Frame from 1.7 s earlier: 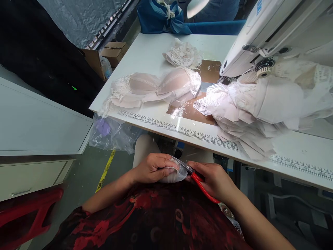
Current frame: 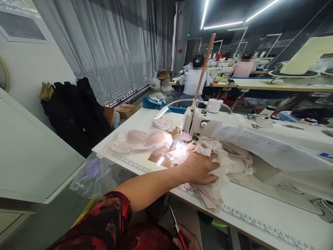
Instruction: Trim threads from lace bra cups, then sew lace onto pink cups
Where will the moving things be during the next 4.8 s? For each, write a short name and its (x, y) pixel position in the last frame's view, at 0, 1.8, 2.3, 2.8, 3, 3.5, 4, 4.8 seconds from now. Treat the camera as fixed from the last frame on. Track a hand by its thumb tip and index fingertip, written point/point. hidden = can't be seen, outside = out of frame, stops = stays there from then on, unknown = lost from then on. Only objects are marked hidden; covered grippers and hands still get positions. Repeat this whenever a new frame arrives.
red and yellow handled scissors: hidden hidden hidden hidden (169, 223) (160, 216) (150, 209) (150, 210)
pink lace bra cup pair: (143, 138) (145, 137) (143, 135) (136, 175) (139, 182) (135, 183) (134, 186) (135, 182)
left hand: (222, 178)/(219, 168) (138, 140)/(142, 133) (140, 131)/(137, 132) (143, 158)/(143, 165) (141, 177)/(137, 186) (135, 184)/(138, 189) (134, 190)/(136, 195) (131, 187)/(135, 190)

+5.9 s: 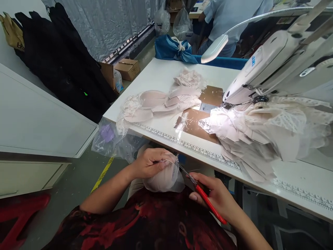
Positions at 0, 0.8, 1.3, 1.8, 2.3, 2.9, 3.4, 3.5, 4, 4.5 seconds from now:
red and yellow handled scissors: (200, 191) (194, 186) (194, 187) (219, 193) (238, 198) (250, 211) outside outside outside outside
stack of pink lace bra cups: (258, 133) (258, 133) (258, 133) (258, 133) (258, 133) (258, 133) (258, 133) (258, 133) (266, 142) (261, 144)
pink lace bra cup pair: (164, 175) (166, 181) (169, 181) (185, 191) (231, 210) outside outside outside (325, 131) (322, 132)
left hand: (170, 164)/(177, 167) (173, 171)/(181, 174) (175, 172)/(183, 174) (187, 193)/(194, 184) outside/(236, 239) (329, 138)/outside (331, 147)/(295, 144) (306, 141)/(299, 138) (304, 137)/(322, 124) (305, 144)/(306, 122)
right hand: (189, 192)/(186, 183) (182, 188)/(180, 176) (183, 188)/(182, 183) (199, 190)/(192, 181) (219, 191)/(207, 179) (232, 208)/(215, 187) (292, 239)/(264, 202) (306, 231)/(290, 201) outside (275, 182)/(285, 161)

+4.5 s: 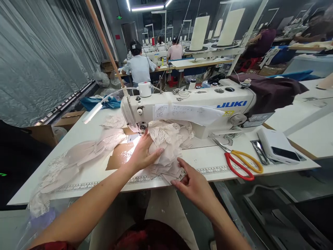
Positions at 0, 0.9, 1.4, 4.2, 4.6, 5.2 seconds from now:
red and yellow handled scissors: (236, 159) (236, 159) (236, 159) hidden (143, 214) (110, 222)
stack of pink lace bra cups: (168, 151) (198, 154) (203, 154) (189, 158) stops
pink lace bra cup pair: (168, 139) (205, 146) (207, 140) hidden hidden hidden
pink lace bra cup pair: hidden hidden hidden (62, 158) (69, 201) (72, 208)
left hand: (163, 149)/(162, 135) (211, 161)/(205, 141) (216, 153)/(207, 138) (48, 134)/(61, 136) (74, 188)/(84, 188) (68, 216)/(82, 215)
right hand: (174, 178)/(176, 159) (224, 169)/(217, 160) (222, 152)/(217, 144) unknown

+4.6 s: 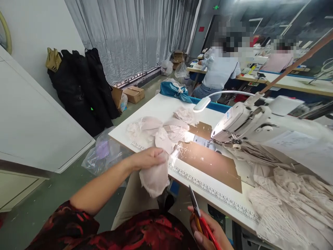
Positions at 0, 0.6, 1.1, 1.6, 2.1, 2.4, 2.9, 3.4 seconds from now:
red and yellow handled scissors: (202, 221) (168, 199) (160, 194) (164, 193) (187, 207) (184, 209) (179, 214) (176, 212)
pink lace bra cup pair: (158, 163) (149, 167) (147, 167) (151, 163) (157, 171) (145, 193) (142, 200) (145, 203)
left hand: (168, 157)/(166, 160) (148, 171)/(151, 177) (146, 172)/(148, 179) (144, 172)/(147, 174) (158, 162)/(163, 164) (158, 181)/(164, 186) (156, 185)/(161, 189) (159, 192)/(164, 196)
right hand: (196, 229)/(185, 206) (159, 203)/(158, 189) (152, 198)/(151, 183) (155, 194)/(156, 189) (176, 206)/(174, 194) (173, 208)/(172, 197) (170, 215)/(167, 206) (166, 214)/(165, 205)

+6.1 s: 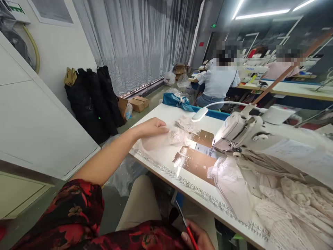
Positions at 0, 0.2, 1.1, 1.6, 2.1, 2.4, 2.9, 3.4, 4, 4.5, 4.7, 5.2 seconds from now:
red and yellow handled scissors: (188, 233) (194, 233) (168, 212) (174, 209) (187, 213) (195, 249) (190, 243) (202, 244) (188, 238) (186, 235) (185, 233) (194, 242)
pink lace bra cup pair: (161, 142) (162, 177) (156, 183) (161, 180) (172, 191) (164, 202) (169, 215) (166, 212) (164, 215) (165, 215) (165, 216) (163, 210)
left hand: (169, 132)/(164, 137) (166, 167)/(165, 173) (154, 189)/(154, 196) (151, 187)/(155, 190) (169, 204)/(171, 209) (162, 226)/(168, 228) (179, 244)/outside (167, 210)/(171, 215) (165, 209)/(172, 212) (166, 211)/(172, 215) (167, 213)/(172, 217) (163, 205)/(169, 207)
right hand: (179, 231)/(175, 221) (184, 231)/(179, 215) (159, 214)/(157, 192) (165, 208)/(165, 201) (176, 205)/(179, 196) (188, 247)/(177, 232) (184, 238)/(177, 219) (191, 242)/(188, 222) (178, 239)/(176, 225) (176, 239)/(174, 222) (174, 237)/(173, 219) (184, 245)/(181, 227)

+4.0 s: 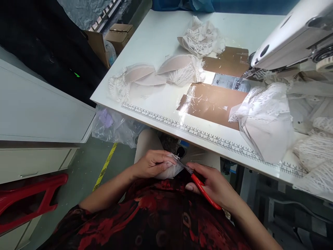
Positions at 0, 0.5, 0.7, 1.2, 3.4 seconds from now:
red and yellow handled scissors: (198, 182) (195, 181) (194, 180) (205, 185) (217, 183)
right hand: (186, 185)/(183, 172) (185, 186)/(182, 170) (182, 185)/(180, 169) (194, 188)/(189, 173) (209, 185)/(203, 180)

